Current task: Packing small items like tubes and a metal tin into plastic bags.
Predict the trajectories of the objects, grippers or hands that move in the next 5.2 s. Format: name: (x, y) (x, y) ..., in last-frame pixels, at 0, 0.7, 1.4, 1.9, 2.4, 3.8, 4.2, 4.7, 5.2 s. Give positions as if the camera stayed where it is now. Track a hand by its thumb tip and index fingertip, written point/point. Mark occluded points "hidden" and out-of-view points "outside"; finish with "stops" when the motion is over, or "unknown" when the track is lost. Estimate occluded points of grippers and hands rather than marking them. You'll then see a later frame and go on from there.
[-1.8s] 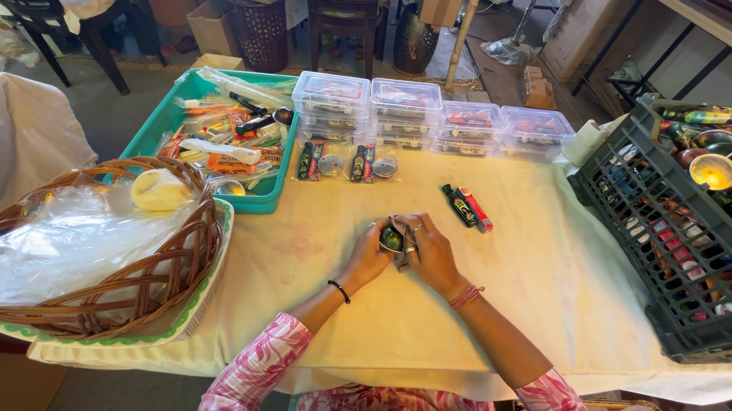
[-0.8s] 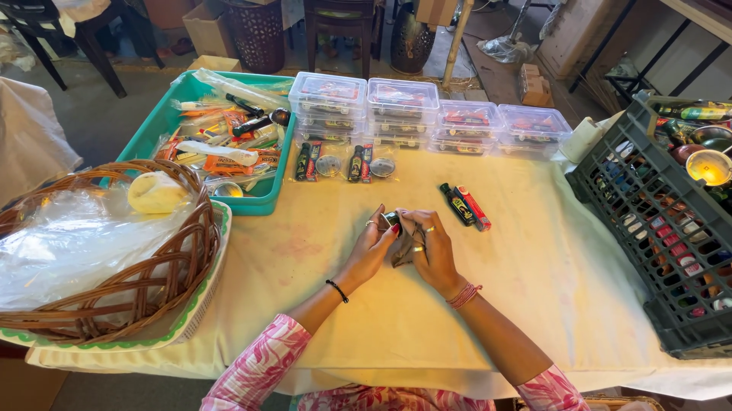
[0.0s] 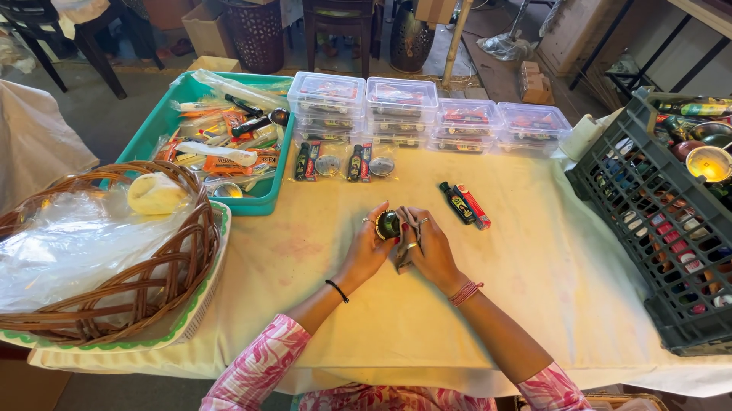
small brown cloth: (405, 244) (408, 246) (407, 244) (408, 251) (406, 241) (392, 259) stops
left hand: (394, 239)/(386, 203) (396, 246)/(396, 215) (395, 226)/(383, 231) (405, 238)/(399, 222) (389, 225)/(393, 235) (374, 219)/(380, 248) (372, 219)/(386, 246) (371, 217)/(380, 249) (370, 218)/(376, 250)
right hand: (409, 226)/(406, 211) (412, 223)/(407, 213) (401, 232)/(404, 212) (414, 222)/(407, 212) (409, 232)/(407, 213) (392, 252)/(392, 234) stops

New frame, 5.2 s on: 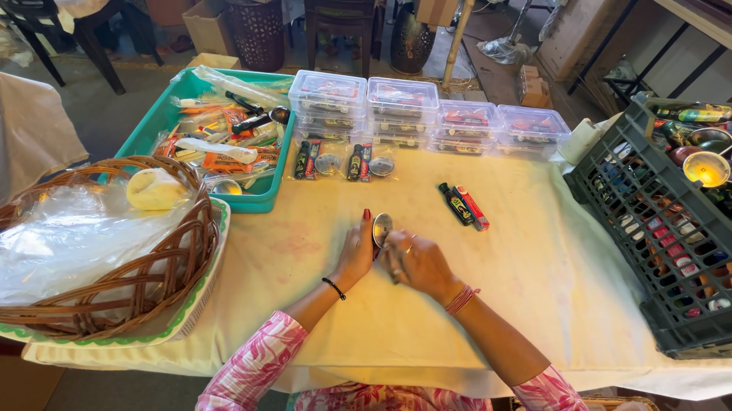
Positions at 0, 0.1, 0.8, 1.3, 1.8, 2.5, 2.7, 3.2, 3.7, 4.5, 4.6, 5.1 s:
small round dark metal tin: (382, 229) (388, 237) (388, 239) (394, 239) (355, 213) (321, 213) stops
small brown cloth: (392, 260) (387, 262) (400, 251) (402, 248) (473, 211) (426, 230) (411, 238) (398, 232) (396, 238) (401, 239) (392, 243) (394, 243)
red Colgate toothpaste box: (472, 207) (472, 207) (472, 207) (472, 207) (468, 199) (408, 218) (397, 240) (386, 235) (389, 234) (399, 226) stops
left hand: (370, 217)/(375, 248) (377, 223)/(376, 245) (377, 221)/(375, 253) (385, 225)/(379, 251) (347, 205)/(341, 199) (382, 232)/(367, 193) (387, 247)/(387, 224) (388, 242)/(379, 229) stops
right hand: (390, 254)/(393, 237) (387, 262)/(388, 245) (397, 239)/(400, 225) (404, 234)/(408, 219) (472, 205)/(481, 193) (427, 227)/(424, 208) (410, 240)/(401, 226) (404, 243)/(390, 221) (404, 244)/(391, 227) (411, 241)/(397, 222) (405, 247)/(386, 228) (408, 247)/(389, 227)

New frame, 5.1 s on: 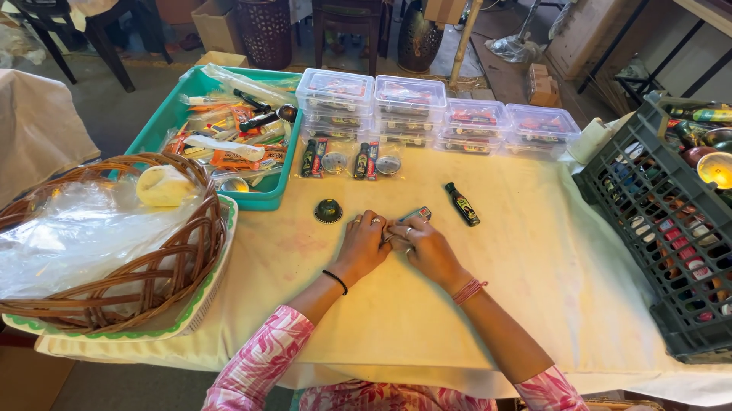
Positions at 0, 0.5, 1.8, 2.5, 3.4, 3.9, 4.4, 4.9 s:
small brown cloth: (399, 242) (411, 234) (425, 230) (429, 238) (441, 227) (403, 241) (408, 238) (412, 232)
red Colgate toothpaste box: (407, 223) (395, 227) (399, 227) (399, 228) (354, 209) stops
small black bottle with green label: (462, 204) (462, 204) (462, 204) (462, 204) (427, 219) (407, 227) (396, 229) (397, 228)
left hand: (389, 243)/(386, 228) (390, 236)/(392, 220) (394, 239)/(393, 225) (393, 239)/(391, 224) (396, 241)/(384, 201) (393, 241)/(383, 229) (395, 235)/(387, 235) (390, 228)/(383, 234)
right hand: (413, 246)/(394, 226) (419, 231)/(411, 211) (422, 228)/(414, 212) (429, 232)/(420, 215) (441, 229)/(439, 209) (410, 245)/(396, 227) (419, 246)/(396, 219) (415, 237)/(400, 213)

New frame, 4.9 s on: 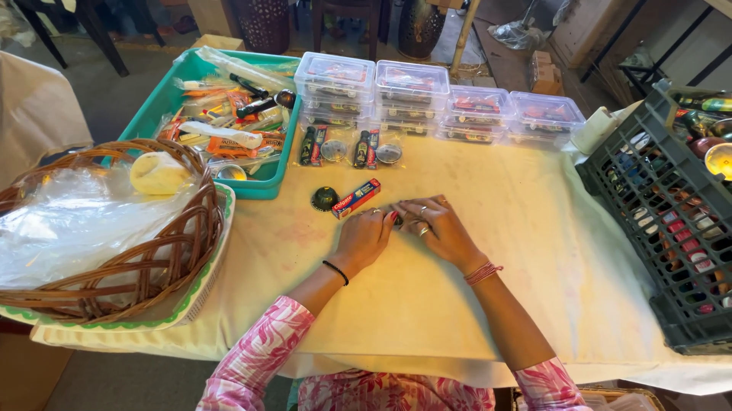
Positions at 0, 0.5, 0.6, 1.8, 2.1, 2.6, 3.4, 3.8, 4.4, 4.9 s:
small brown cloth: (414, 221) (414, 223) (418, 223) (412, 231) (414, 220) (467, 221) (495, 219) stops
small black bottle with green label: (399, 218) (395, 212) (397, 211) (395, 228) (396, 229) (385, 201) (410, 221) stops
left hand: (392, 217)/(384, 224) (394, 214)/(385, 205) (395, 213)/(389, 205) (397, 235)/(397, 209) (397, 230)/(399, 210) (390, 212)/(386, 201) (388, 224)/(373, 193) (190, 191)/(179, 214) (191, 179)/(173, 184) (177, 152)/(166, 167)
right hand: (417, 227)/(402, 203) (418, 231)/(407, 203) (421, 229)/(415, 204) (420, 215)/(420, 208) (431, 203)/(424, 209) (468, 208)/(481, 200) (400, 233)/(400, 223) (398, 232)/(404, 226) stops

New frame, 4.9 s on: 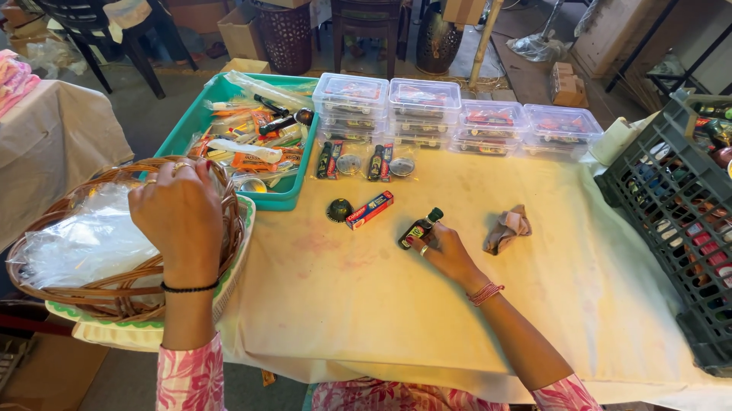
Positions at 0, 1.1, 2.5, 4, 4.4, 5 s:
small black bottle with green label: (420, 228) (469, 210) (458, 216) (484, 203) stops
small clear plastic bag: hidden (416, 216) (435, 236) (433, 234) (432, 230) (436, 229)
left hand: (203, 163)/(193, 177) (382, 182)/(390, 192) (440, 239)/(435, 210) (456, 257)/(441, 221) (434, 254)/(436, 236) (436, 238)/(432, 237)
right hand: (412, 241)/(419, 239) (449, 211)/(454, 219) (456, 212)/(455, 218) (501, 198)/(510, 187) (500, 197)/(509, 186) (505, 198)/(515, 188)

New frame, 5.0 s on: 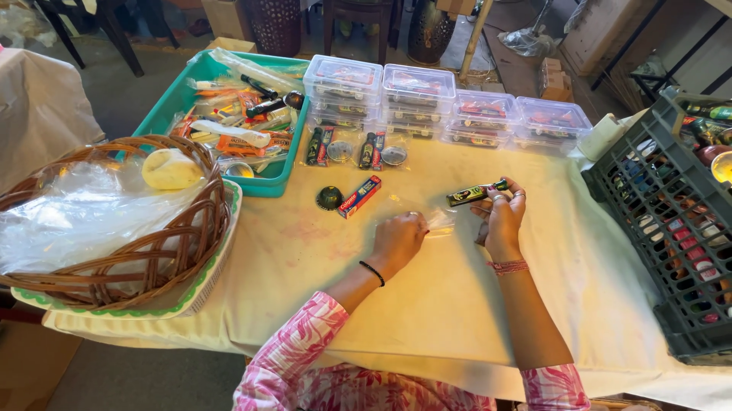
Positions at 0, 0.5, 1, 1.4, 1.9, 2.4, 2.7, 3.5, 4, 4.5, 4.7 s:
small black bottle with green label: (476, 193) (477, 209) (448, 203) (437, 203) (433, 205) (436, 207) (431, 211) (433, 239) (437, 254) (437, 250) (443, 247)
small clear plastic bag: (427, 220) (429, 219) (426, 213) (414, 212) (414, 220) (413, 231) (427, 244) (432, 269) (434, 271) (430, 262) (436, 260)
left hand: (426, 229)/(423, 229) (426, 224)/(415, 220) (445, 257)/(433, 214) (444, 254)/(438, 227) (446, 264)/(448, 243) (445, 246)/(446, 233) (414, 228)/(397, 219) (419, 236)/(417, 223) (422, 236)/(420, 225) (432, 233)/(425, 238) (434, 246)/(431, 254)
right hand: (495, 189)/(504, 180) (493, 189)/(496, 185) (472, 198)/(479, 193) (467, 202)/(463, 192) (462, 203)/(464, 191) (445, 208)/(456, 193) (448, 208)/(454, 191) (438, 217)/(436, 208) (432, 226)/(434, 221) (436, 216)/(439, 214) (440, 208)/(440, 209)

